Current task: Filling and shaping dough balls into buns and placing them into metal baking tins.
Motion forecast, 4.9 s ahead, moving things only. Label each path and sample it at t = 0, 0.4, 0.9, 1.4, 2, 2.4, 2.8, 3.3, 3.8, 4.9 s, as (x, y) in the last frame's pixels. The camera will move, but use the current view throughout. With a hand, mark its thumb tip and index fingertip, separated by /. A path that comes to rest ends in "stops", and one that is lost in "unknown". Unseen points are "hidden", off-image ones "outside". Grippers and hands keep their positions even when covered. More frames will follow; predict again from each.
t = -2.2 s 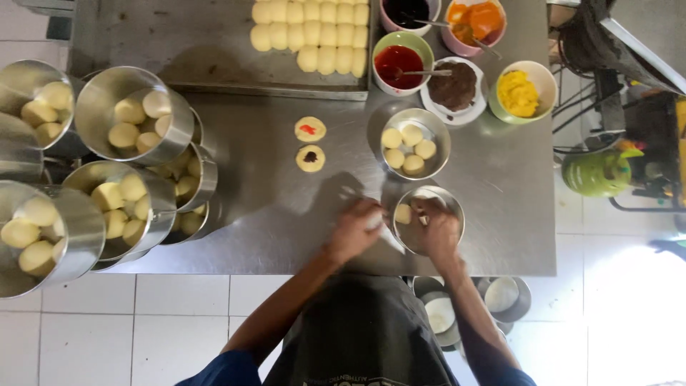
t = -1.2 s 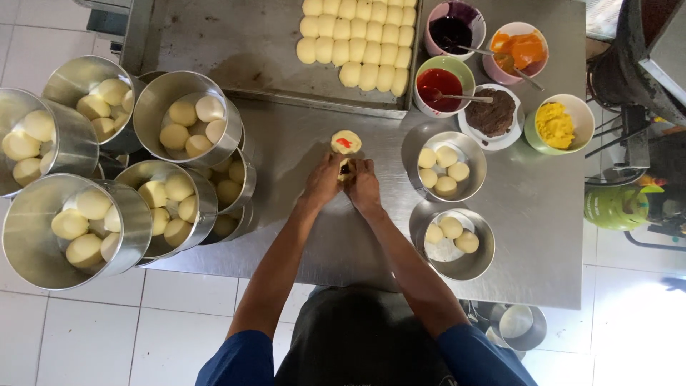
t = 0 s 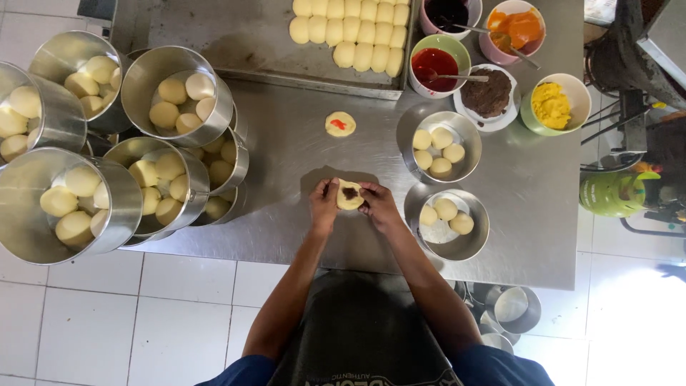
dough bun with dark filling: (349, 194) (356, 202) (360, 202) (364, 214) (365, 226) (368, 222) (368, 229) (368, 228) (346, 182) (342, 196)
left hand: (335, 180)/(340, 185) (342, 201)/(342, 196) (355, 216)/(353, 190) (361, 225)/(360, 203) (364, 229)/(364, 226) (361, 234)/(366, 223) (367, 230)/(368, 225) (363, 219)/(363, 210) (315, 177)/(363, 169) (296, 157)/(362, 135)
right hand: (361, 189)/(358, 187) (370, 201)/(364, 185) (366, 214)/(367, 190) (371, 218)/(368, 203) (372, 225)/(369, 221) (363, 232)/(372, 213) (371, 227)/(372, 220) (371, 224)/(374, 220) (353, 191)/(357, 190) (343, 202)/(349, 172)

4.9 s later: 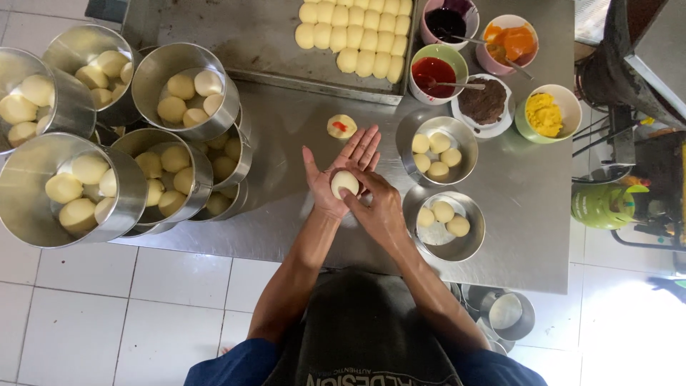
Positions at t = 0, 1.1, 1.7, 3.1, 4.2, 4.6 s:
dough bun with dark filling: (344, 184) (442, 231) hidden hidden (425, 230) (425, 230)
dough bun with red filling: (341, 127) (341, 127) (341, 127) (336, 122) (352, 181) (350, 182)
left hand: (299, 148)/(364, 128) (426, 227)/(429, 220) (432, 242)/(426, 231) (328, 111)/(328, 102) (342, 197)/(347, 161) (349, 195)/(349, 171)
right hand: (344, 192)/(351, 163) (441, 231)/(443, 223) (434, 231)/(436, 224) (349, 128)/(348, 122) (353, 198)/(364, 174) (354, 196)/(359, 176)

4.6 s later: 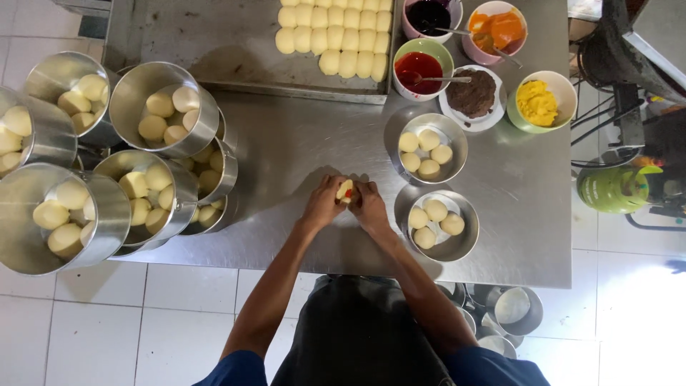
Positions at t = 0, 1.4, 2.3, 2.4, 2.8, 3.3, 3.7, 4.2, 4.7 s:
dough bun with red filling: (345, 191) (358, 220) (362, 222) (362, 225) (355, 194) (337, 192) (345, 193) (410, 195) (443, 239)
left hand: (345, 204)/(344, 179) (354, 230)/(353, 223) (358, 217)/(359, 210) (357, 213)/(358, 208) (319, 189)/(363, 182) (285, 167)/(351, 142) (295, 165)/(361, 141) (357, 165)/(383, 152) (439, 259)/(427, 229)
right hand: (351, 204)/(355, 183) (363, 231)/(361, 212) (363, 227)/(367, 221) (364, 226)/(368, 221) (361, 206)/(361, 201) (337, 227)/(335, 208) (345, 212)/(360, 176) (410, 203)/(413, 182) (445, 243)/(442, 232)

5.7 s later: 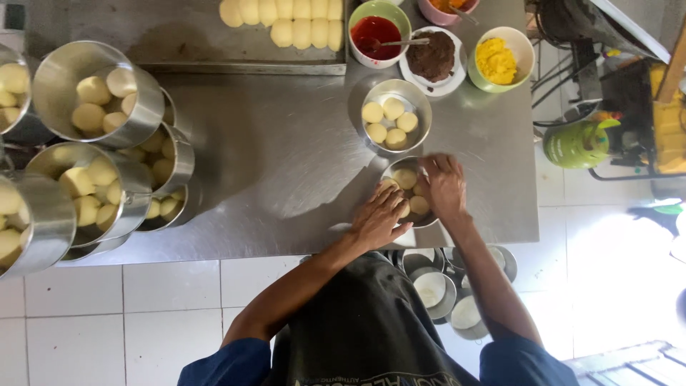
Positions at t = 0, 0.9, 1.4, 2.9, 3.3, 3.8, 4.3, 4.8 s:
round metal baking tin: (413, 192) (355, 188) (140, 143) (94, 160) stops
round metal baking tin: (396, 116) (324, 98) (72, 37) (26, 81) stops
left hand: (410, 225)/(404, 198) (217, 215)/(214, 207) (185, 229)/(183, 216) (130, 221)/(127, 206) (217, 204)/(221, 196) (308, 181)/(296, 153) (311, 157)/(292, 135) (300, 170)/(285, 160)
right hand: (420, 176)/(422, 165) (339, 146)/(340, 137) (85, 77)/(85, 67) (27, 70)/outside (152, 85)/(144, 55) (322, 191)/(320, 163) (368, 157)/(375, 130) (367, 152)/(379, 126)

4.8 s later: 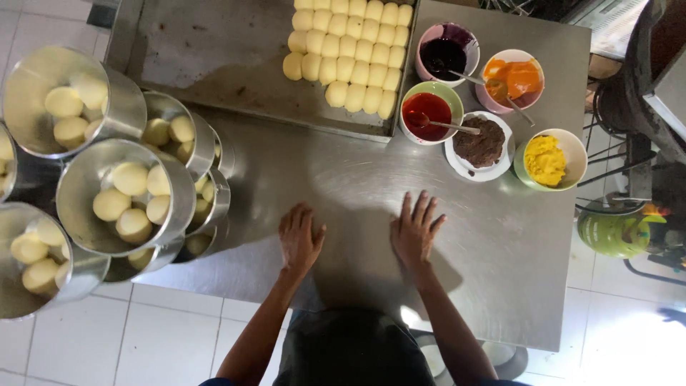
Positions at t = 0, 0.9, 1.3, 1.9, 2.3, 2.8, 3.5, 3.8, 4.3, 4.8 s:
plain dough piece: (337, 94) (339, 94) (328, 94) (339, 201) (335, 203) (337, 148) (341, 153) stops
plain dough piece: (355, 98) (355, 98) (355, 98) (355, 98) (355, 98) (355, 98) (355, 98) (362, 97) (342, 90) (328, 162)
left hand: (324, 224)/(311, 210) (345, 90)/(336, 84) (325, 92)/(313, 94) (334, 199)/(324, 175) (330, 180)/(321, 166) (344, 164)/(338, 140) (354, 114)/(341, 95) (371, 93)/(360, 99) (337, 85)/(327, 83) (323, 146)/(315, 155)
right hand: (395, 217)/(413, 194) (369, 227)/(384, 204) (371, 226)/(385, 203) (341, 206)/(341, 189) (335, 205)/(332, 199) (334, 190)/(333, 156) (349, 204)/(357, 174) (347, 202)/(357, 170) (344, 204)/(356, 171) (354, 189)/(372, 161)

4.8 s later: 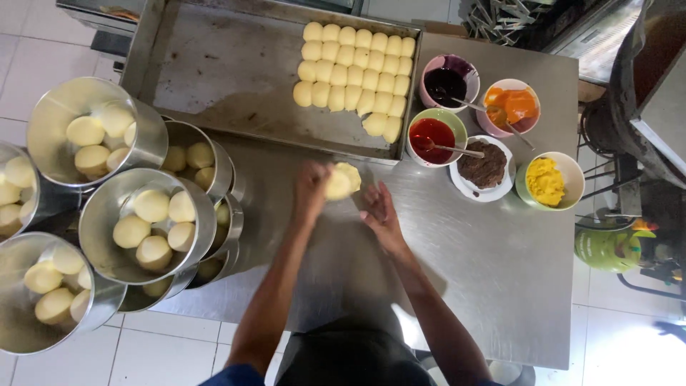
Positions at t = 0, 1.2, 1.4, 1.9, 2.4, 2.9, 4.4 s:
plain dough piece: (336, 184) (343, 204) stops
plain dough piece: (302, 94) (302, 94) (302, 94) (310, 98) (271, 80) (309, 139) (340, 235)
left hand: (331, 169)/(323, 179) (339, 217)/(326, 189) (335, 152)/(310, 129) (312, 88)/(302, 100) (261, 71)/(253, 80) (299, 130)/(291, 126) (341, 255)/(330, 224)
right hand: (364, 212)/(380, 182) (352, 247)/(356, 210) (366, 240)/(372, 209) (368, 236)/(376, 204) (365, 237)/(373, 205) (367, 225)/(380, 199) (343, 286)/(344, 248)

